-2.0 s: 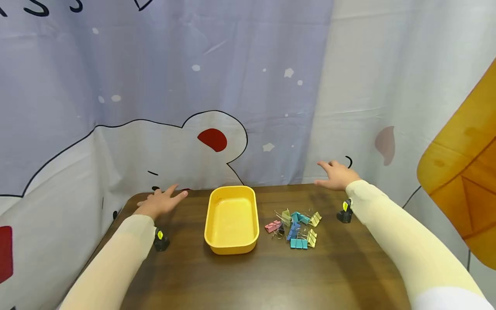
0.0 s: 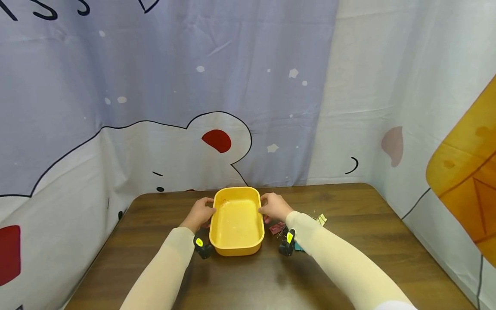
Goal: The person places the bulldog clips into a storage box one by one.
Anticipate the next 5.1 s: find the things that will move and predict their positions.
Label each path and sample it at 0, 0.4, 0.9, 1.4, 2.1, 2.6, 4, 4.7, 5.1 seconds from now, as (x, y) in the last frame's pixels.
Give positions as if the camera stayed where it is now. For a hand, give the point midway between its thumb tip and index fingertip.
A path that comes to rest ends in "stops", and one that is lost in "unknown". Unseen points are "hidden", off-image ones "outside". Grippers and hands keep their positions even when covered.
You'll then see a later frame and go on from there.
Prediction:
left hand: (216, 204) (217, 205) (221, 207) (219, 206) (219, 215) (220, 218) stops
right hand: (258, 204) (260, 204) (265, 206) (269, 195) (283, 196) (284, 201) (284, 213) stops

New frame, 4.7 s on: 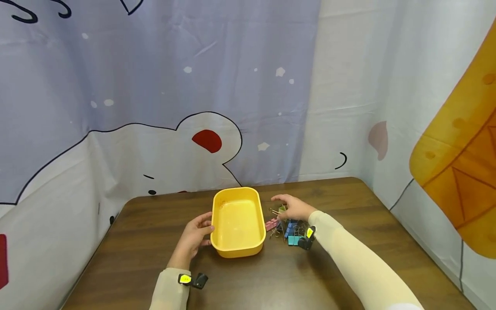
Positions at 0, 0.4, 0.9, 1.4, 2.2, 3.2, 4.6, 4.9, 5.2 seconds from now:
yellow bulldog clip: (282, 211) (283, 210) (284, 210) (282, 208) (269, 198) (253, 194) (248, 209) stops
right hand: (274, 208) (275, 208) (277, 207) (276, 201) (264, 191) (248, 188) (244, 192) (248, 189) (258, 185)

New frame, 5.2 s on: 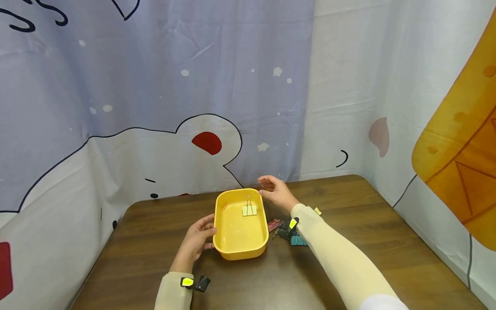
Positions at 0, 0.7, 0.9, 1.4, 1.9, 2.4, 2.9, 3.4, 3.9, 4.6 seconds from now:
yellow bulldog clip: (317, 212) (317, 212) (317, 212) (317, 212) (317, 212) (316, 213) (316, 213) (317, 212) (320, 209) (302, 203)
right hand: (259, 186) (289, 184) (297, 188) (306, 196) (310, 202) (310, 206) (310, 207) (311, 206) (316, 201) (298, 196)

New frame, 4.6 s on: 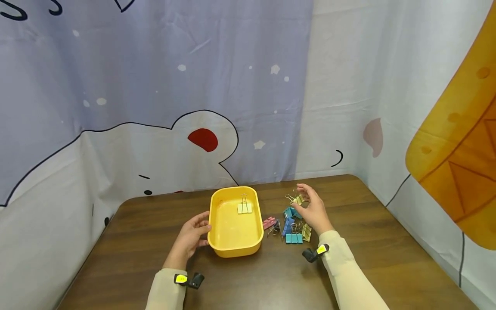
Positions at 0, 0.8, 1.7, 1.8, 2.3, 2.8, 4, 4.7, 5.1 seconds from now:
yellow bulldog clip: (298, 201) (266, 199) (254, 201) (253, 201) (251, 204) (246, 221) stops
right hand: (293, 194) (262, 194) (247, 199) (246, 199) (243, 201) (245, 201) (298, 205) (299, 222) (300, 223)

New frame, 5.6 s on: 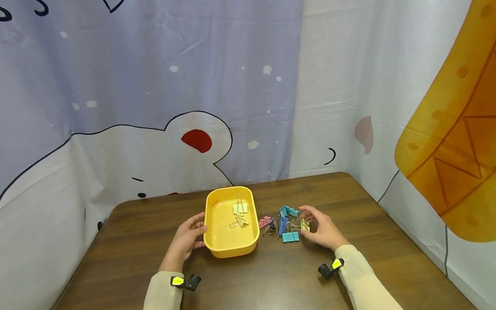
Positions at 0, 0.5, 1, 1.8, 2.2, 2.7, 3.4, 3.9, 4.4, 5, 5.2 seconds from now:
yellow bulldog clip: (305, 226) (310, 219) (298, 208) (261, 204) (248, 201) (232, 200) (225, 204) (228, 217) stops
right hand: (299, 219) (304, 212) (293, 203) (257, 199) (243, 198) (226, 196) (219, 201) (220, 199) (236, 189) (265, 189) (270, 192)

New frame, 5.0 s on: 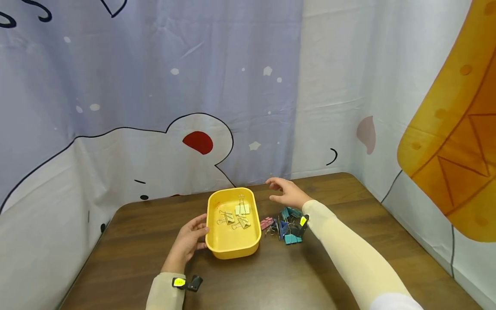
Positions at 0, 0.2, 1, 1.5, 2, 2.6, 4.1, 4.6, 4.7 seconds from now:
teal bulldog clip: (285, 214) (285, 214) (285, 214) (286, 212) (285, 210) (282, 201) (254, 198) (248, 199) (246, 199)
right hand: (267, 189) (272, 193) (281, 206) (283, 209) (282, 205) (280, 196) (251, 191) (246, 193) (245, 193)

